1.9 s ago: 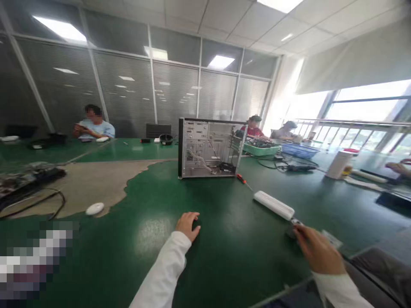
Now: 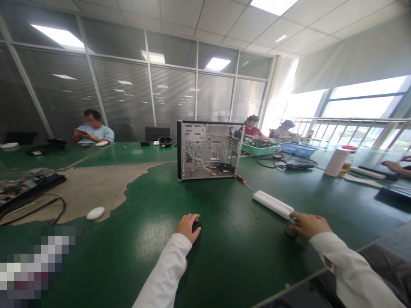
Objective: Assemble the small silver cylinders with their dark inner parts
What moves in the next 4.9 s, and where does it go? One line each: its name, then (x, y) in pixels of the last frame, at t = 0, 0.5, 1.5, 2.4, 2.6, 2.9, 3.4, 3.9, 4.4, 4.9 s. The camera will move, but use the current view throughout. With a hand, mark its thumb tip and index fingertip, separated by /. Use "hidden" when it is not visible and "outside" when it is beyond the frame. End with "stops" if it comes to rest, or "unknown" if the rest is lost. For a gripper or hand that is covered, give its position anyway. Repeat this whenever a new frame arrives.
small silver cylinder: (271, 220) (259, 216) (192, 215) (191, 211) (189, 212) (186, 213) (192, 219) (198, 209) (203, 207) (202, 206)
left hand: (197, 228)/(200, 218) (197, 229)/(200, 218) (193, 221)/(192, 206) (190, 209)/(187, 203) (187, 208)/(187, 204) (184, 207)/(189, 208) (189, 209)/(192, 212) (185, 207)/(196, 214) (185, 207)/(200, 215) (191, 212)/(193, 210)

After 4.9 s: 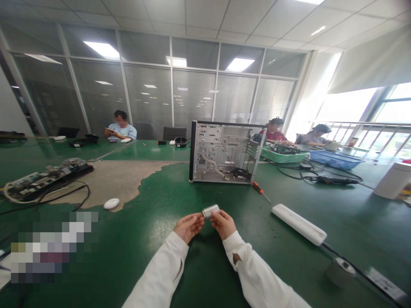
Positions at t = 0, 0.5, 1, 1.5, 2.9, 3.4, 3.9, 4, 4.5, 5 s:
small silver cylinder: (211, 211) (204, 215) (203, 215) (204, 218) (192, 219) (195, 219) (200, 223) (200, 223) (198, 220) (189, 216)
left hand: (198, 216)/(200, 215) (196, 215)/(194, 214) (196, 216)/(194, 213) (196, 215)/(196, 215) (198, 225)/(192, 209) (202, 228)/(195, 212) (207, 232)/(203, 220) (206, 232)/(203, 219) (203, 229)/(200, 216) (195, 222)/(191, 210)
right hand: (213, 212)/(213, 213) (206, 224)/(207, 209) (207, 220)/(209, 205) (206, 226)/(207, 212) (212, 228)/(206, 214) (211, 228)/(204, 216) (206, 225)/(201, 219) (206, 225)/(201, 220) (211, 218)/(207, 217) (215, 226)/(212, 215)

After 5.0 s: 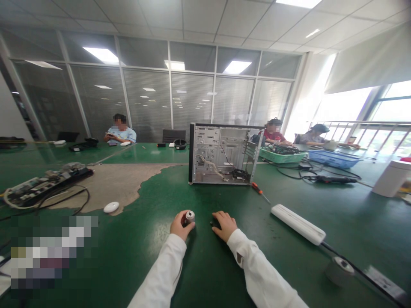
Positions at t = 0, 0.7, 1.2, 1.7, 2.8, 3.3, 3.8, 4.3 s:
small silver cylinder: (189, 218) (189, 219) (189, 219) (189, 219) (214, 245) (310, 284) (355, 282) (340, 277)
left hand: (194, 224)/(190, 212) (194, 225)/(190, 213) (193, 224)/(190, 213) (194, 225)/(191, 214) (200, 231)/(200, 216) stops
right hand: (215, 228)/(211, 217) (215, 229)/(211, 217) (215, 229)/(211, 218) (215, 229)/(211, 218) (217, 255)/(210, 237) (305, 294)/(306, 269) (341, 280)/(354, 269) (279, 262)/(276, 245)

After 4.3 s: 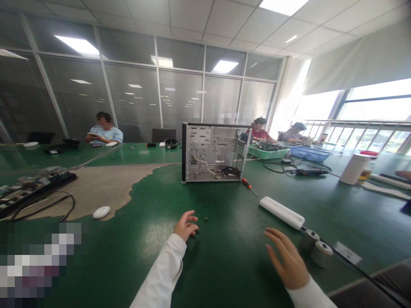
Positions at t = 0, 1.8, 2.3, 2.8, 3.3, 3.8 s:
small silver cylinder: (309, 240) (309, 240) (309, 240) (309, 240) (309, 240) (296, 233)
right hand: (269, 249)/(266, 233) (323, 248)/(320, 241) (323, 249)/(322, 246) (318, 256)/(323, 244) (308, 242)/(313, 226) (295, 228)/(292, 224)

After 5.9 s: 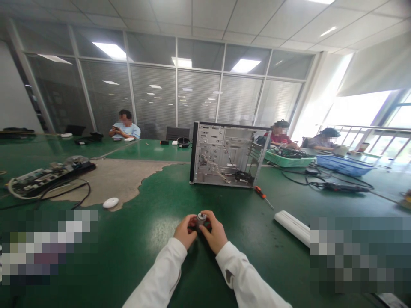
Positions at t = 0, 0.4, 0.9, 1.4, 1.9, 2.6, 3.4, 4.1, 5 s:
small silver cylinder: (201, 221) (202, 222) (200, 220) (198, 221) (199, 220) (202, 223) (205, 229) (203, 226) (203, 223)
left hand: (194, 233)/(197, 218) (202, 233)/(199, 222) (199, 227)/(194, 218) (194, 219)/(191, 217) (195, 223)/(190, 215) (198, 231)/(202, 221) (201, 233)/(207, 221) (201, 232)/(203, 219) (201, 233)/(202, 220)
right hand: (203, 228)/(201, 215) (204, 223)/(209, 214) (209, 217)/(208, 214) (211, 217)/(209, 217) (212, 219)/(210, 218) (211, 220)/(209, 218) (207, 220)/(204, 222) (207, 218)/(203, 223) (204, 231)/(205, 218)

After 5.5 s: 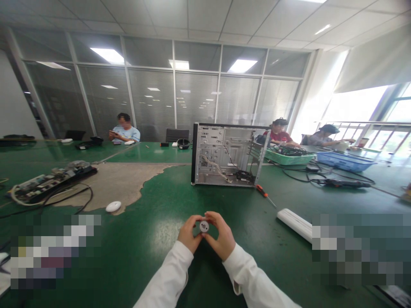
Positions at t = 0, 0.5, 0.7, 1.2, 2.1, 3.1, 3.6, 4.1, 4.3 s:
small dark inner part: hidden hidden hidden (214, 215) (215, 225) (215, 225) hidden hidden hidden
left hand: (201, 234)/(204, 221) (206, 234)/(207, 224) (206, 239)/(207, 226) (205, 238)/(206, 225) (197, 233)/(195, 219) (188, 278)/(184, 259) (191, 277)/(186, 261) stops
right hand: (207, 235)/(207, 215) (207, 229)/(204, 220) (209, 226)/(205, 222) (216, 218)/(214, 216) (224, 233)/(222, 220) (241, 275)/(241, 254) (215, 277)/(214, 247) (199, 248)/(194, 228) (199, 246)/(193, 230)

